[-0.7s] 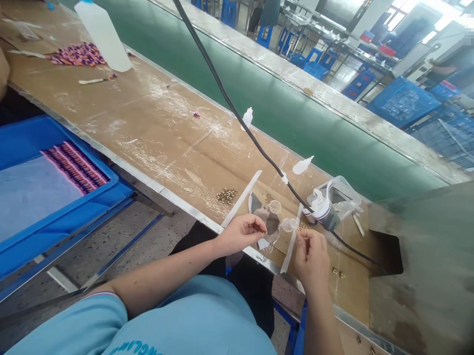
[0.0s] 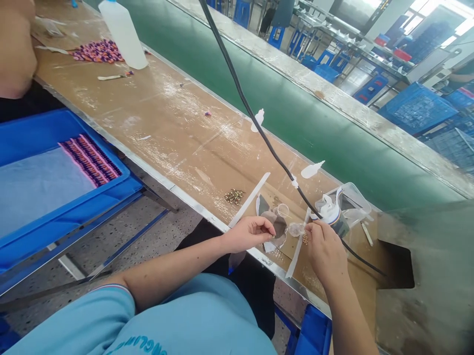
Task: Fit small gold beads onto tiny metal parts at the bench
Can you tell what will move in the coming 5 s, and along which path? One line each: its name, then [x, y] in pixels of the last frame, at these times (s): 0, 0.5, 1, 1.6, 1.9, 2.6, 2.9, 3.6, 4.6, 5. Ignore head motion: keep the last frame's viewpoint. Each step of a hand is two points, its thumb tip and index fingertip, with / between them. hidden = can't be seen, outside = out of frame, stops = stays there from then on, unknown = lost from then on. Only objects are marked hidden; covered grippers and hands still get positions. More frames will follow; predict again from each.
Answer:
left hand: [277, 240]/[273, 236] [278, 241]/[275, 235] [277, 235]/[274, 232] [277, 236]/[272, 233] [278, 237]/[271, 232] [277, 238]/[270, 235] [274, 244]/[271, 243] [273, 245]/[272, 246] [272, 231]/[275, 234] [275, 230]/[278, 235]
right hand: [307, 229]/[304, 232] [308, 230]/[304, 231] [295, 240]/[291, 242] [281, 239]/[278, 241] [278, 239]/[275, 240] [278, 243]/[278, 242] [278, 247]/[277, 246] [278, 249]/[276, 248] [285, 237]/[281, 237] [285, 239]/[278, 234]

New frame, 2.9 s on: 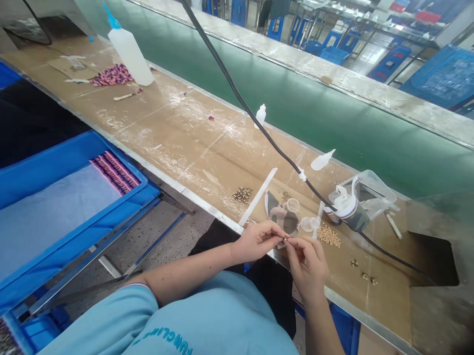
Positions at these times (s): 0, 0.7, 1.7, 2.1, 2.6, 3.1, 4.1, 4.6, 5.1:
small brass metal part: [286, 239] [286, 240] [288, 227] [289, 229] [290, 227] [284, 215] [269, 218] [275, 225] [287, 231]
left hand: [285, 240]/[282, 239] [284, 241]/[284, 242] [283, 226]/[286, 229] [286, 226]/[289, 231] [287, 225]/[290, 231] [285, 218]/[280, 216] [269, 219]/[262, 215] [277, 227]/[274, 226] [284, 229]/[285, 231]
right hand: [290, 243]/[289, 242] [290, 245]/[288, 244] [296, 232]/[294, 232] [296, 234]/[289, 230] [296, 234]/[288, 229] [297, 236]/[296, 230] [293, 236]/[302, 236] [293, 237]/[291, 234] [294, 239]/[288, 230]

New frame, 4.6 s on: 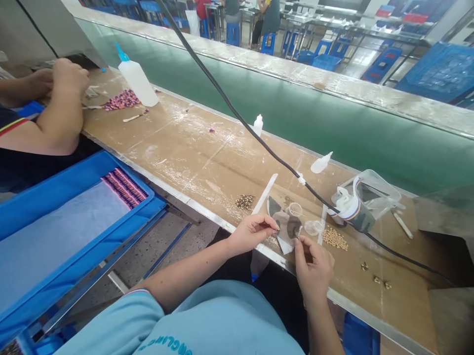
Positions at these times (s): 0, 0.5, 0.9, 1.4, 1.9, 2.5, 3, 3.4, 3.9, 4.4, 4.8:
small brass metal part: [278, 230] [291, 235] [289, 234] [275, 230] [271, 229] [262, 217] stops
left hand: [280, 232]/[277, 231] [288, 234]/[289, 236] [287, 232]/[286, 233] [275, 230]/[270, 228] [267, 230]/[266, 232] [263, 219]/[258, 216] stops
right hand: [297, 241]/[296, 239] [299, 243]/[292, 234] [297, 244]/[291, 235] [296, 244]/[296, 242] [297, 244]/[297, 242] [271, 237]/[269, 238] [269, 237]/[268, 241] [265, 235]/[263, 237] stops

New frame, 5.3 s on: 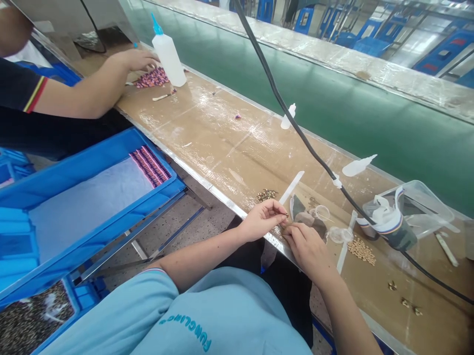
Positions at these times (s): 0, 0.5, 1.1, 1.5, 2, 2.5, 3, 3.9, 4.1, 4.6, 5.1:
small brass metal part: [287, 216] [295, 222] [299, 226] [299, 228] stops
left hand: [291, 218]/[284, 214] [299, 220]/[289, 217] [302, 222]/[292, 219] [303, 223]/[292, 219] [302, 224]/[293, 222] [303, 224]/[293, 222] [302, 225]/[293, 222] [302, 231]/[294, 227] stops
right hand: [285, 234]/[285, 236] [301, 228]/[298, 229] [305, 231]/[301, 229] [304, 234]/[299, 232] [301, 233]/[298, 232] [303, 233]/[300, 233] [301, 233]/[297, 232] [305, 234]/[302, 236] [304, 234]/[300, 236] [302, 239]/[298, 229] [304, 239]/[299, 230]

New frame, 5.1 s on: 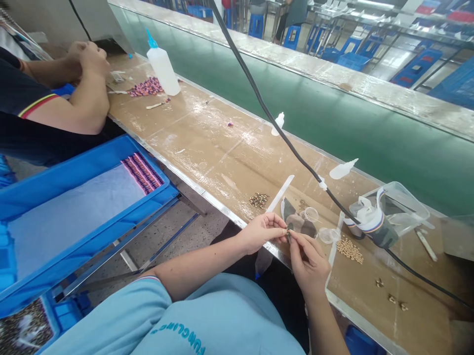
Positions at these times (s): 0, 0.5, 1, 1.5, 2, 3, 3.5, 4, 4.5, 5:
small brass metal part: [288, 232] [289, 235] [289, 235] [290, 237] [290, 238] [295, 237] [343, 260] [385, 287] hidden hidden
left hand: [292, 232]/[284, 228] [293, 235]/[286, 230] [294, 235]/[286, 232] [294, 238]/[288, 235] [295, 238]/[287, 235] [300, 245]/[292, 237] stops
right hand: [294, 240]/[289, 232] [295, 237]/[291, 238] [295, 239]/[291, 238] [294, 241]/[291, 239] [294, 240]/[291, 240] [298, 241]/[290, 239] [344, 268]/[336, 261] [397, 295]/[387, 291] [363, 269]/[352, 266] [357, 261]/[348, 260]

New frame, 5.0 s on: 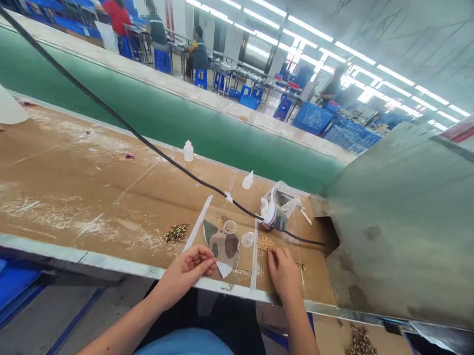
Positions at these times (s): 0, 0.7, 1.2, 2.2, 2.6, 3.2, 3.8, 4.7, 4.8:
left hand: [219, 260]/[214, 259] [237, 258]/[233, 265] [228, 253]/[228, 258] [228, 253]/[228, 255] [229, 256]/[227, 257] [229, 256]/[227, 257] [234, 260]/[229, 258] [237, 262]/[232, 258] [237, 263]/[231, 259]
right hand: [272, 250]/[269, 252] [236, 261]/[231, 262] [231, 259]/[228, 257] [229, 258]/[228, 256] [229, 258]/[228, 257] [231, 259]/[228, 258] [235, 259]/[228, 256] [231, 259]/[228, 256] [230, 259]/[227, 256]

